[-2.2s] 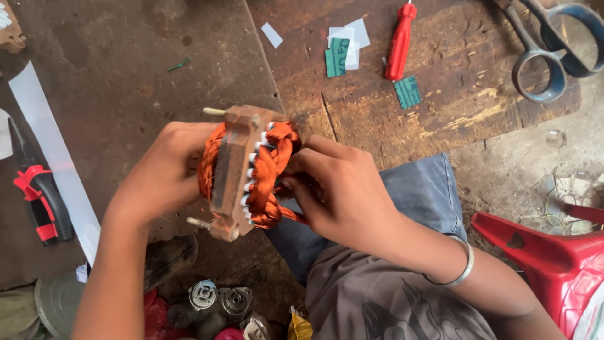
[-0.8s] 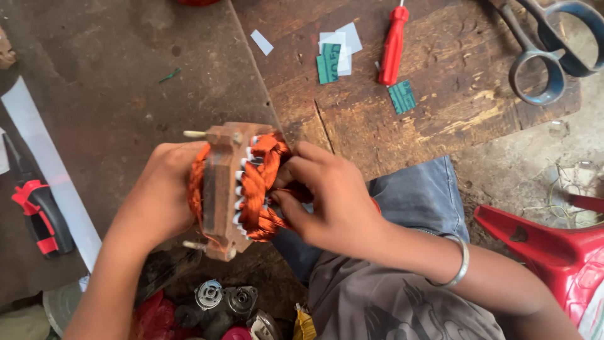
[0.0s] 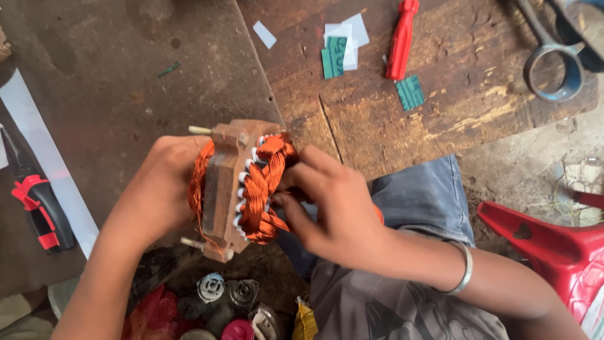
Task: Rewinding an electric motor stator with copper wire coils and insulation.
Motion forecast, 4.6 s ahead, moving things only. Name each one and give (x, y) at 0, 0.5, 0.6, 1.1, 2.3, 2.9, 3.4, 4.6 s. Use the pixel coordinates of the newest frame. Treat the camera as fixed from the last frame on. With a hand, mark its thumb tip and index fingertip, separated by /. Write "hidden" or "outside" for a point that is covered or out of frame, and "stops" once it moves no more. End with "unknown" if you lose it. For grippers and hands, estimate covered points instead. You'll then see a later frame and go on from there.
loop of copper wire coil: (377, 214) (380, 203) (381, 201) (293, 225) (384, 203) (382, 197) (287, 225) (379, 207)
left hand: (228, 186)/(232, 157) (226, 199)/(226, 170) (230, 196)/(230, 168) (228, 190)/(226, 168) (228, 188)/(237, 157) (222, 198)/(224, 176) (229, 190)/(230, 163) (235, 201)/(241, 175)
right hand: (289, 202)/(288, 191) (284, 200)/(287, 190) (286, 199)/(289, 189) (290, 200)/(291, 193) (295, 202)/(290, 190) (286, 198)/(286, 187) (286, 202)/(291, 190) (297, 207)/(300, 195)

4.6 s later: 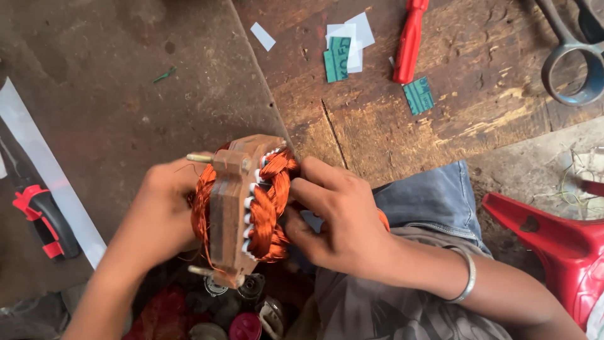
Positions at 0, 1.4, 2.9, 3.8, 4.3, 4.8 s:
loop of copper wire coil: (383, 220) (292, 245) (302, 253) (311, 256) (305, 253) (300, 253)
left hand: (232, 211)/(238, 184) (228, 214)/(234, 185) (237, 204)/(239, 170) (232, 185)/(238, 174) (234, 184)/(237, 170) (236, 187)/(239, 169)
right hand: (297, 219)/(300, 208) (301, 216)/(292, 207) (315, 241)/(296, 218) (324, 233)/(288, 203) (320, 244)/(289, 205) (317, 246)/(291, 210)

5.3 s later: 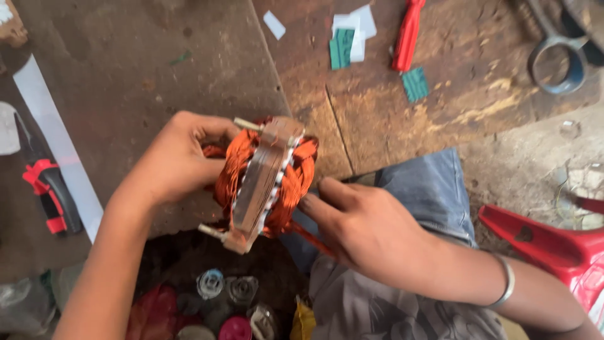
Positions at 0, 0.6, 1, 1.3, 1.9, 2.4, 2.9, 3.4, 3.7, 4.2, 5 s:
motor stator with copper windings: (263, 183) (269, 177) (257, 180) (257, 180) (257, 180) (257, 180) (257, 180) (257, 180) (257, 180) (247, 182) (249, 180)
loop of copper wire coil: (313, 240) (341, 235) stops
small white insulation paper piece: hidden (378, 45) (378, 82) (403, 161) (363, 267) (311, 191) (344, 275) (329, 272) (304, 199) hidden hidden
left hand: (238, 164)/(250, 146) (251, 166)/(253, 134) (202, 145)/(185, 128) (221, 259)/(216, 257) (352, 275)/(344, 259) (227, 246)/(220, 250) (339, 269)/(329, 268) (325, 275)/(316, 266) (226, 240)/(221, 230) (223, 179)/(241, 143) (250, 194)/(248, 144)
right hand: (313, 235)/(300, 199) (386, 106)/(377, 59) (383, 139)/(381, 91) (423, 175)/(421, 167) (381, 279)/(373, 263) (328, 202)/(329, 191) (366, 278)/(357, 266) (330, 291)/(329, 257) (318, 212)/(317, 199) (300, 196)/(300, 187) (295, 208)/(294, 193)

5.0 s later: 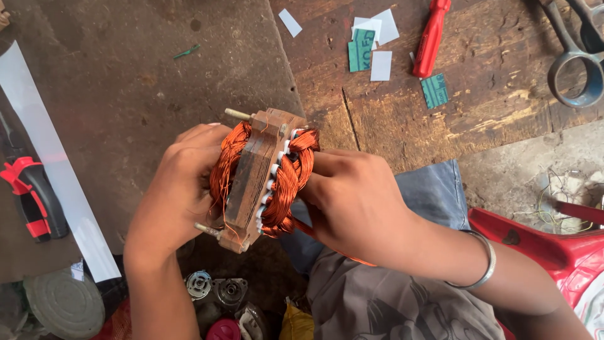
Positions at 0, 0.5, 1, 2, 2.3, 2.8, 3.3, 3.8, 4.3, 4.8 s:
motor stator with copper windings: (261, 179) (259, 177) (257, 179) (264, 176) (266, 178) (267, 188) (270, 190) (271, 166) (224, 155) (251, 131)
loop of copper wire coil: (307, 230) (307, 230) (307, 230) (307, 230) (307, 230) (307, 230) (307, 230) (339, 230) (321, 223) (327, 214)
left hand: (254, 194)/(255, 142) (249, 194)/(254, 143) (256, 191)/(256, 142) (277, 140)/(272, 104) (275, 140)/(271, 105) (275, 143)/(273, 110) (281, 145)/(278, 111) (303, 133)/(246, 83) (217, 121)/(203, 98) (284, 99)/(248, 80)
right hand: (302, 210)/(302, 194) (298, 206)/(302, 194) (308, 199)/(309, 188) (309, 209)/(306, 187) (298, 213)/(296, 189) (328, 218)/(294, 183) (321, 222)/(301, 190) (330, 211)/(314, 179) (373, 214)/(333, 173) (388, 193)/(371, 219)

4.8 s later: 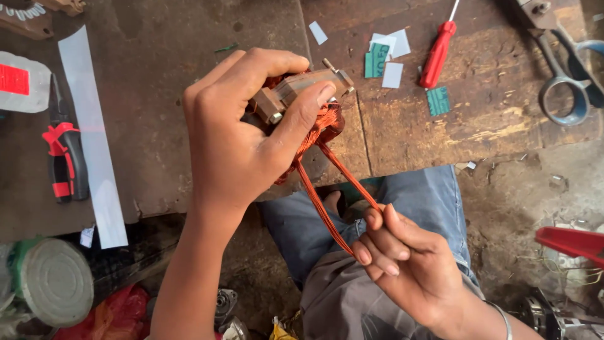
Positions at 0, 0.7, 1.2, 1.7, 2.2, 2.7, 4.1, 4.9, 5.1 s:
motor stator with copper windings: (297, 109) (290, 122) (270, 164) (266, 165) (267, 168) (266, 162) (259, 169) stops
loop of copper wire coil: (342, 200) (368, 221) (365, 225) (382, 212) (391, 205) (381, 215) (367, 189) (410, 175) (409, 181)
left hand: (325, 90)/(299, 74) (313, 98)/(295, 77) (241, 176)/(221, 146) (271, 151)/(289, 105) (291, 146)/(306, 126) (275, 128)/(277, 90) (341, 222)/(329, 209) (231, 146)/(235, 134) (264, 167)/(274, 152)
right hand: (395, 203)/(378, 223) (461, 252)/(439, 275) (439, 277)/(414, 289) (473, 251)/(441, 260) (486, 230)/(457, 241) (421, 277)/(410, 255) (363, 213)/(344, 189) (327, 198)/(317, 157) (323, 179)/(314, 157)

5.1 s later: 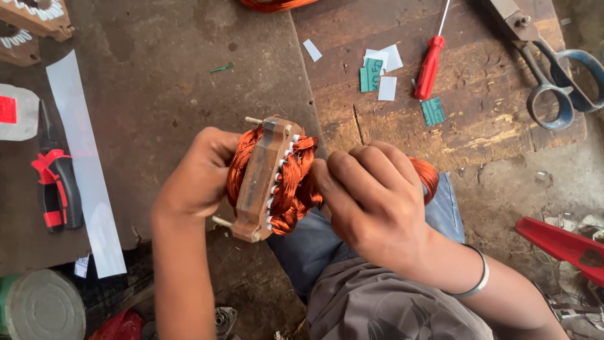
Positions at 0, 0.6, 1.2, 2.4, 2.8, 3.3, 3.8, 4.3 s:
motor stator with copper windings: (270, 178) (273, 173) (274, 172) (281, 166) (286, 160) (280, 160) (286, 158) (282, 161)
loop of copper wire coil: (418, 179) (326, 178) (364, 180) (355, 183) (356, 171) (350, 174) (352, 163) (344, 175)
left hand: (263, 175)/(272, 160) (278, 155)/(280, 164) (273, 178)/(276, 172) (263, 163)/(263, 155) (274, 173)/(266, 157) (260, 185)/(255, 163) (274, 184)/(267, 161) (253, 167)/(248, 151)
right hand: (326, 183)/(316, 162) (331, 190)/(324, 156) (356, 254)/(340, 220) (332, 194)/(314, 165) (330, 189)/(312, 161) (327, 189)/(311, 162) (324, 188)/(310, 158) (324, 196)/(308, 160)

